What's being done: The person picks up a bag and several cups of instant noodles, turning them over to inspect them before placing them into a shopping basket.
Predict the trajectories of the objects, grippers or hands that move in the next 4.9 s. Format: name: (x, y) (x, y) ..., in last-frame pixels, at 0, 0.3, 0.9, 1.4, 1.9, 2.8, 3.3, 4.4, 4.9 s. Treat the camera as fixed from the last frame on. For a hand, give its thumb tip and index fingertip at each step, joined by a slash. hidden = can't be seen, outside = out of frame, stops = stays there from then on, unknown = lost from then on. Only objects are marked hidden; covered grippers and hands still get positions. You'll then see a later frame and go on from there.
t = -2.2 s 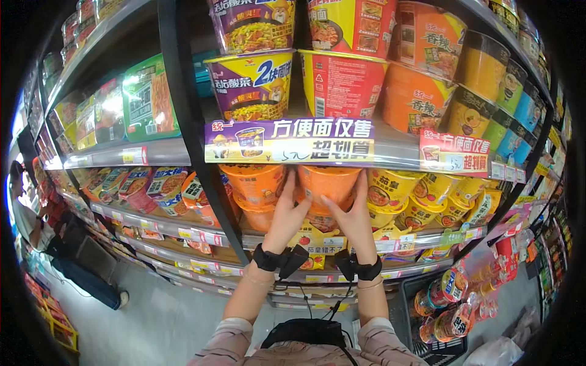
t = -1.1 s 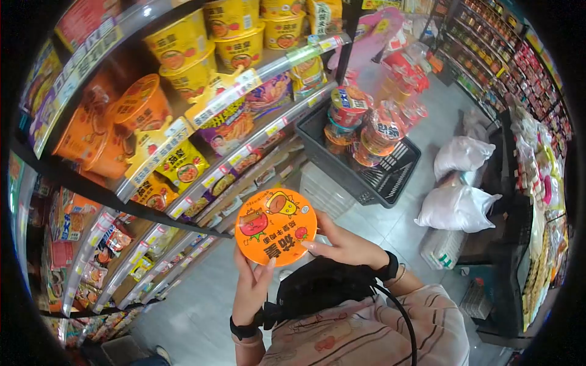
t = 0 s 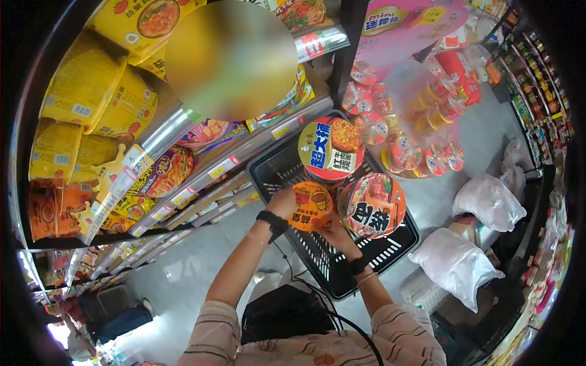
yellow tomato and egg noodle cup: (82, 84) (82, 84) (82, 84) (79, 106) (77, 129) (136, 242) (309, 212) (297, 233) (297, 233)
left hand: (296, 205)/(297, 197) (312, 201)/(311, 197) (261, 231)/(263, 220) (76, 237)/(65, 218) (42, 192)/(37, 161) (87, 298)/(85, 241) (293, 221)/(291, 194) (219, 282)/(213, 269) (197, 332)/(189, 325)
right hand: (315, 231)/(324, 211) (310, 231)/(313, 218) (320, 247)/(318, 235) (217, 319)/(185, 298) (47, 195)/(34, 150) (142, 352)/(128, 307) (312, 240)/(329, 220) (350, 273)/(348, 267) (330, 359)/(326, 357)

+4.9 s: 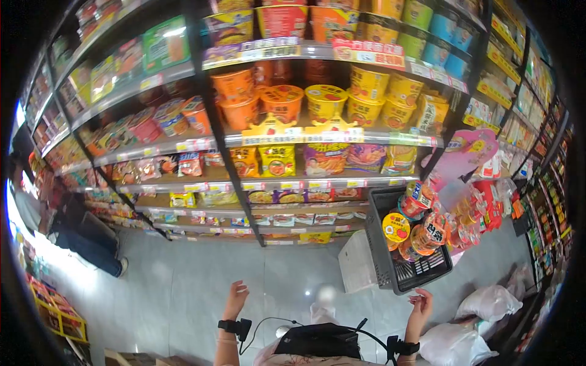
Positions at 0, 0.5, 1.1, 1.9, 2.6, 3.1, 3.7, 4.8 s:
purple and yellow noodle cup: (229, 5) (229, 5) outside outside (276, 78) (393, 187) (404, 215) (400, 219)
left hand: (247, 292)/(241, 283) (205, 270)/(201, 261) (207, 14)/outside (214, 0)/outside (194, 84)/(223, 67) (377, 196)/(383, 185) (396, 218)/(392, 213) (261, 76)/(259, 53)
right hand: (420, 297)/(419, 292) (349, 232)/(346, 224) (257, 7)/outside outside (261, 116)/(308, 72) (397, 207)/(431, 186) (403, 228)/(414, 218) (335, 93)/(336, 70)

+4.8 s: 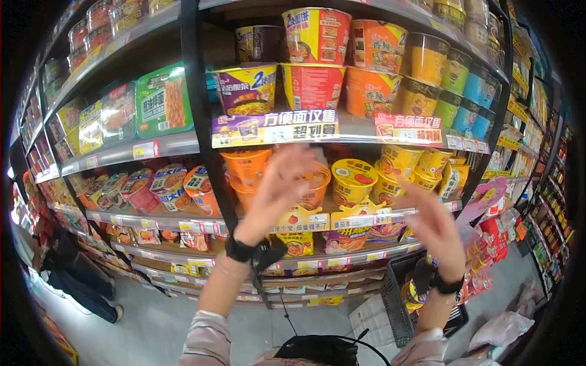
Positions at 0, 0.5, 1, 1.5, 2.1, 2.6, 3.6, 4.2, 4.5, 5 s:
red and yellow beef noodle cup: (316, 37) (314, 34) (322, 30) (430, 124) (455, 272) (452, 266) stops
left hand: (307, 187)/(302, 148) (294, 46)/(270, 25) (310, 47)/(284, 31) (398, 165)/(385, 93) (438, 290)/(445, 260) (448, 279)/(448, 256) (395, 287)/(388, 259) (257, 324)/(254, 316) (196, 351)/(194, 346) (180, 359)/(179, 356)
right hand: (408, 223)/(407, 186) (323, 47)/(344, 20) (323, 36)/(346, 19) (436, 163)/(470, 111) (444, 295)/(473, 275) (445, 284)/(464, 270) (445, 310)/(451, 300) (345, 324)/(341, 317) (298, 327)/(294, 320) (240, 319)/(237, 314)

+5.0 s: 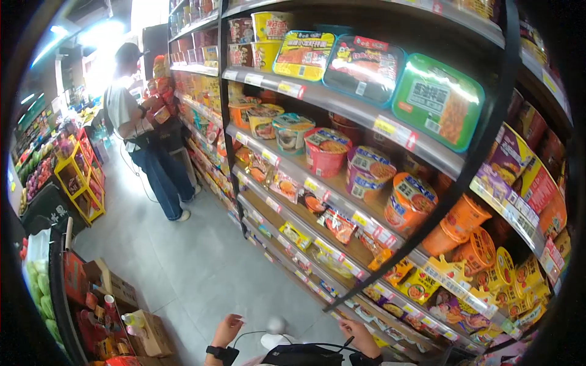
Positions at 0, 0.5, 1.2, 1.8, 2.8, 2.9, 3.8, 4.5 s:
yellow noodle cup with red lettering: (272, 26) (272, 26) (272, 26) (270, 27) (225, 140) (233, 209) outside outside
left hand: (241, 323)/(241, 319) (244, 262)/(245, 259) (216, 106)/(212, 90) (253, 33)/(262, 30) (200, 161)/(227, 133) (203, 225)/(235, 200) outside outside
right hand: (341, 329)/(341, 322) (326, 285)/(326, 280) (309, 135)/(320, 118) (260, 34)/(282, 20) (195, 166)/(237, 131) (196, 235)/(249, 227) outside unknown

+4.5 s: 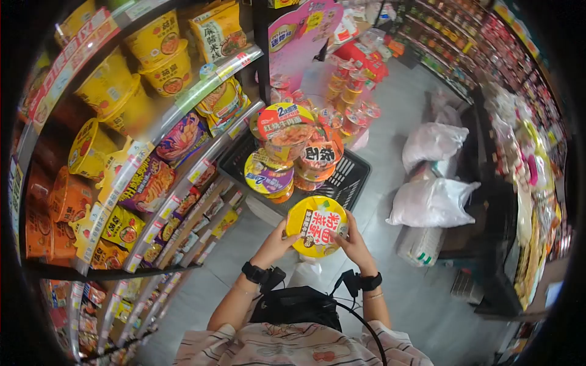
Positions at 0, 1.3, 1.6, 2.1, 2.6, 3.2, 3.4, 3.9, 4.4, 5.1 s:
red and yellow beef noodle cup: (286, 128) (286, 128) (286, 128) (286, 128) (286, 128) (286, 128) (284, 128) (297, 133) (260, 337) outside
yellow noodle cup with red lettering: (317, 227) (311, 203) stops
left hand: (301, 235)/(296, 218) (280, 250)/(273, 245) (257, 330)/(251, 324) outside outside (270, 237)/(253, 223) (281, 155)/(257, 141) (318, 180)/(269, 158) outside outside
right hand: (332, 234)/(344, 209) (332, 220)/(328, 211) (324, 229)/(317, 221) (307, 279)/(295, 278) (329, 262)/(318, 261) (339, 170)/(337, 140) (306, 156)/(314, 113) (313, 170)/(317, 123) outside/(280, 352) outside

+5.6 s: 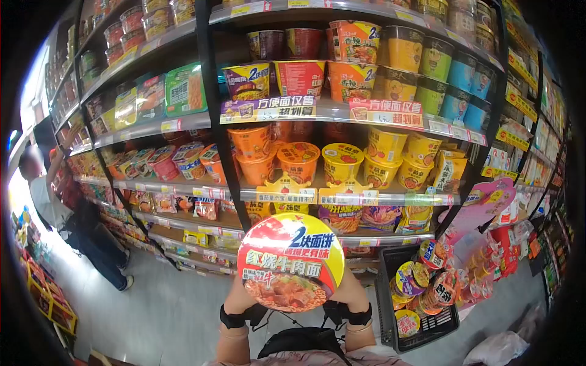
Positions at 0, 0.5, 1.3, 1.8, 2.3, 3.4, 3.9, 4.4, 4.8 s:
red and yellow beef noodle cup: (290, 262) (291, 238) (276, 198) (272, 199) (268, 192) (239, 214) (245, 214) (247, 221) (254, 206)
left hand: (275, 288)/(261, 256) (266, 242)/(256, 218) (244, 210)/(234, 188) (243, 196)/(239, 180) (247, 191)/(239, 175) (231, 229)/(206, 208) (228, 219)/(215, 201) (212, 217)/(222, 211) (207, 216)/(210, 188)
right hand: (305, 294)/(321, 236) (293, 243)/(303, 202) (273, 220)/(286, 192) (284, 187)/(288, 178) (271, 183)/(286, 164) (238, 218)/(255, 189) (246, 218)/(263, 191) (237, 216)/(260, 191) (257, 208)/(267, 200)

